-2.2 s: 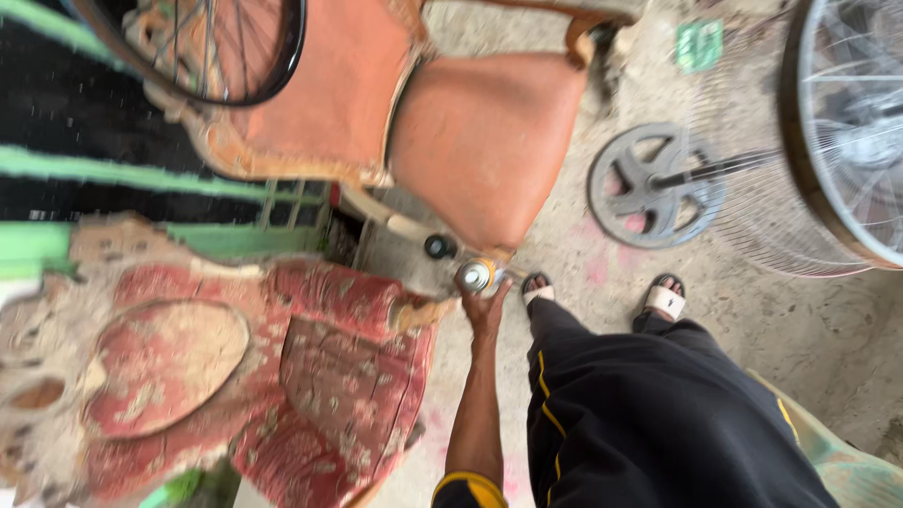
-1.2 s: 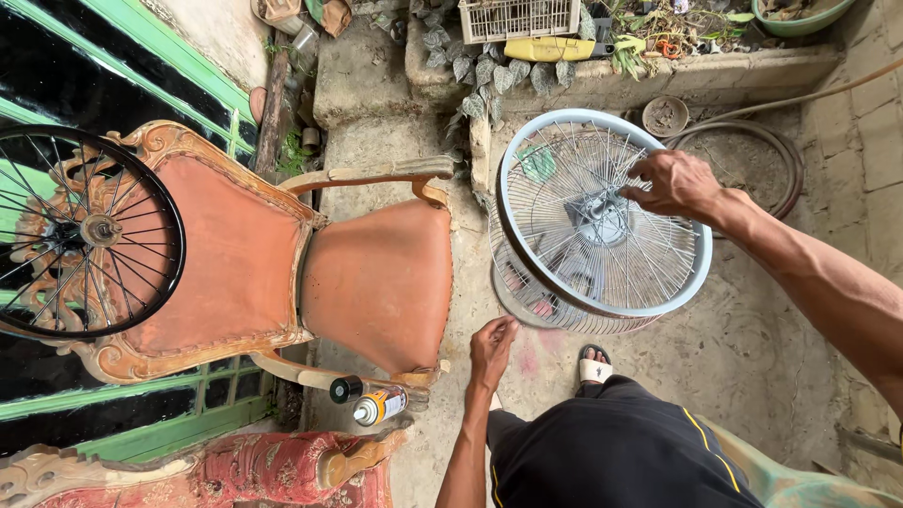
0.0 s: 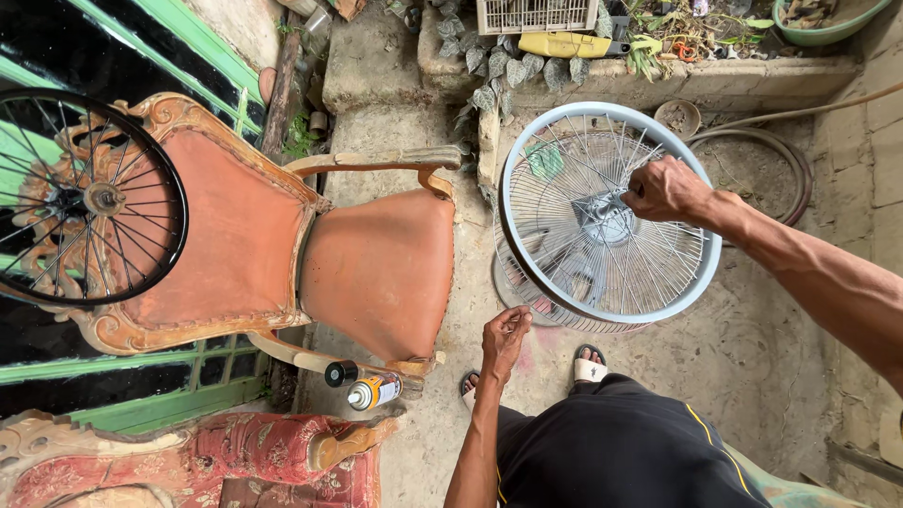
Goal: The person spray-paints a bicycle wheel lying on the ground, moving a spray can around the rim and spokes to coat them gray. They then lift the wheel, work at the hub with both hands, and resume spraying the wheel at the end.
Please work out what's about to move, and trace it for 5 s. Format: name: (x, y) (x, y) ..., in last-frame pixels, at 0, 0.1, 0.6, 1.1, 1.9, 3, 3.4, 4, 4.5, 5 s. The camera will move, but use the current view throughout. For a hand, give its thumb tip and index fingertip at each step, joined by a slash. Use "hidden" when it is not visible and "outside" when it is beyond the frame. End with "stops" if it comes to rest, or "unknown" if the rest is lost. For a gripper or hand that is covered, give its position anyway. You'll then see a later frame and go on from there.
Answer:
gray spoked bicycle wheel: (610, 213) (613, 211) (677, 191) (663, 193) (653, 155) (584, 193) (571, 198) (551, 214) stops
left hand: (531, 315)/(529, 310) (531, 315)/(529, 310) (601, 256)/(601, 246) (610, 211)/(616, 203) (562, 153)/(560, 157) (578, 191)/(557, 188) (563, 205)/(550, 200) (573, 215)/(559, 207) (554, 205)/(536, 197) (531, 195)/(518, 190)
right hand: (621, 194)/(637, 200) (623, 194)/(643, 201) (696, 155)/(704, 149) (715, 152)/(721, 150) (664, 150)/(659, 161) (567, 202)/(571, 196) (557, 204)/(552, 195) (544, 222)/(544, 211) (546, 226)/(544, 221) (553, 222)/(546, 222)

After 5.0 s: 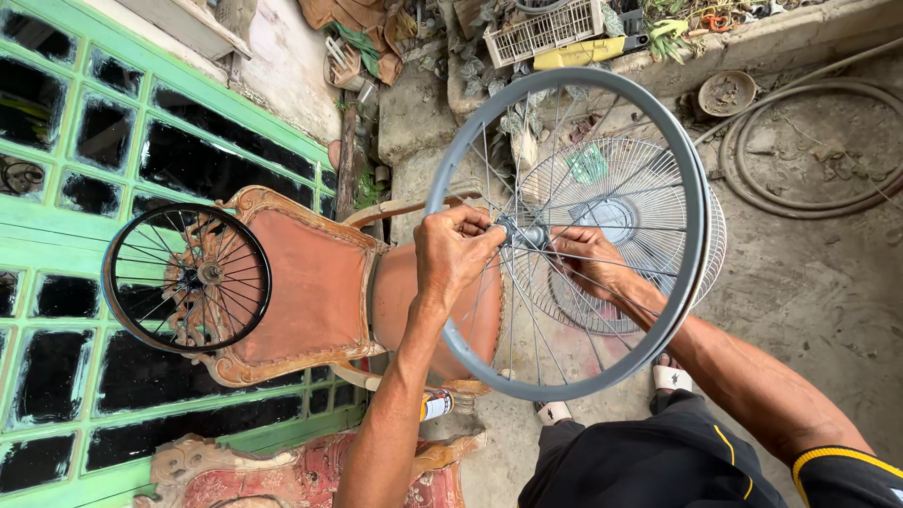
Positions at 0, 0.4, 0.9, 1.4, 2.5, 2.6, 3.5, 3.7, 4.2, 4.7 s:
gray spoked bicycle wheel: (557, 234) (560, 219) (578, 205) (603, 183) (652, 172) (652, 173) (665, 173) (660, 172) (603, 192) (482, 284)
left hand: (498, 227)/(489, 223) (488, 229)/(487, 223) (515, 219)/(515, 211) (547, 201)/(547, 193) (591, 199)/(590, 191) (590, 199)/(590, 190) (600, 195)/(599, 189) (599, 194)/(598, 187) (551, 210)/(549, 199) (446, 320)/(442, 308)
right hand: (551, 241)/(544, 241) (566, 227)/(562, 224) (618, 209)/(606, 197) (629, 190)/(630, 184) (671, 191)/(676, 178) (673, 192)/(675, 176) (673, 188)/(680, 167) (673, 185)/(679, 169) (640, 199)/(642, 186) (531, 292)/(530, 279)

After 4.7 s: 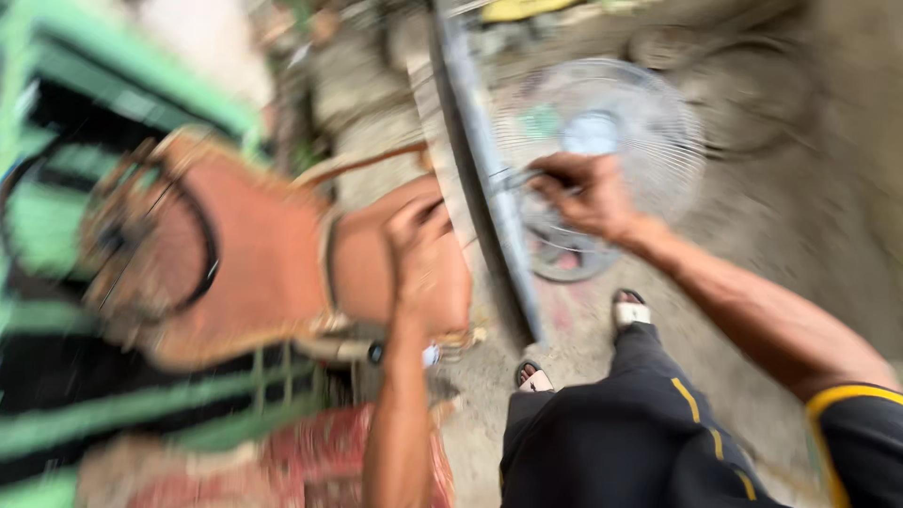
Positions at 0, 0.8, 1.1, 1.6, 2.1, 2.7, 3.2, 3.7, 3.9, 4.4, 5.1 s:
gray spoked bicycle wheel: (487, 181) (705, 357) (876, 449) outside outside outside outside outside outside outside (717, 217)
left hand: (451, 224)/(446, 210) (650, 336)/(659, 336) (809, 406)/(818, 396) outside outside outside outside outside outside (871, 440)/(872, 440) (634, 235)/(636, 232)
right hand: (538, 185)/(535, 172) (770, 408)/(778, 392) outside outside outside outside outside outside outside outside (744, 231)/(740, 213)

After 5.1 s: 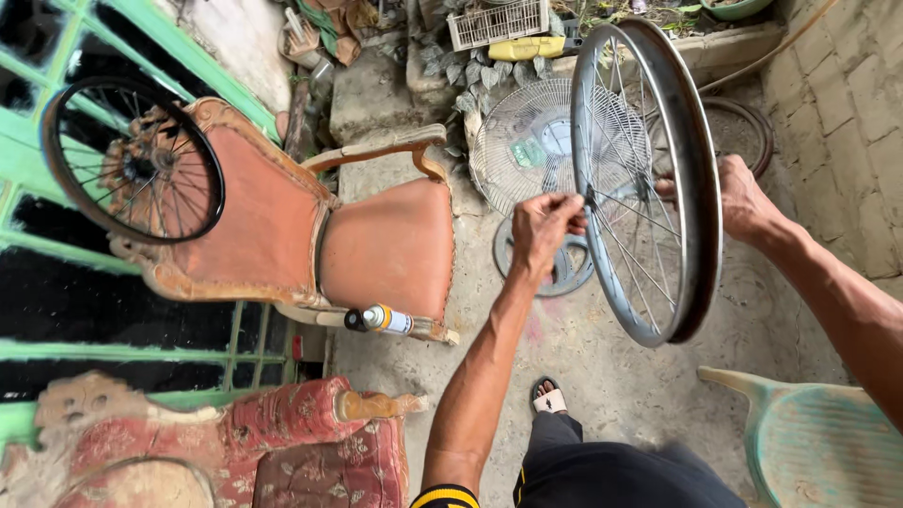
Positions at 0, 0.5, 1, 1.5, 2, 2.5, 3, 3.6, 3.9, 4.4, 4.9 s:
gray spoked bicycle wheel: (645, 186) (616, 114) (606, 86) (592, 84) (542, 85) (535, 93) (547, 103) (559, 119) (562, 131) (575, 130) (570, 138)
left hand: (578, 198)/(581, 200) (560, 130)/(561, 134) (560, 105)/(561, 109) (546, 101)/(547, 104) (499, 106)/(501, 111) (496, 114)/(499, 117) (518, 121)/(521, 125) (535, 130)/(538, 133) (536, 148)/(546, 149) (499, 245)/(504, 244) (494, 262)/(500, 262)
right hand: (665, 198)/(664, 186) (633, 117)/(638, 120) (628, 79)/(630, 86) (615, 79)/(620, 85) (570, 81)/(572, 85) (568, 77)/(564, 78) (591, 75)/(589, 75) (590, 85)/(589, 85) (580, 95)/(583, 98) (574, 114)/(588, 115) (577, 118)/(587, 123)

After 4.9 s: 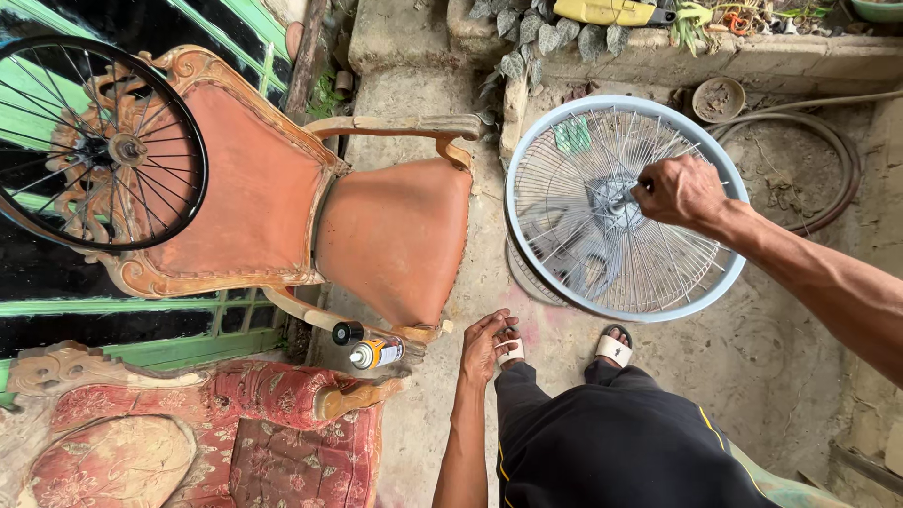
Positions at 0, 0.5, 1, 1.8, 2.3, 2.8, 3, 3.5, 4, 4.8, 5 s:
gray spoked bicycle wheel: (625, 207) (627, 207) (626, 207) (628, 209) (629, 211) (625, 194) (613, 177) (610, 174) (620, 177) (622, 176) (611, 178)
left hand: (501, 317)/(508, 313) (504, 321)/(511, 317) (509, 328)/(516, 325) (526, 333)/(531, 329) (526, 337)/(532, 334) (512, 336)/(519, 333) (503, 344)/(511, 339) (507, 292)/(509, 291) (532, 244)/(530, 238) (530, 237)/(524, 228) (514, 247)/(506, 236)
right hand: (642, 186)/(652, 194) (638, 192)/(645, 185) (645, 200)/(652, 189) (651, 225)/(652, 197) (649, 233)/(651, 218) (624, 167)/(620, 160) (612, 152)/(611, 155) (628, 157)/(621, 147) (636, 156)/(629, 145) (643, 145)/(628, 118) (651, 115)/(648, 95)

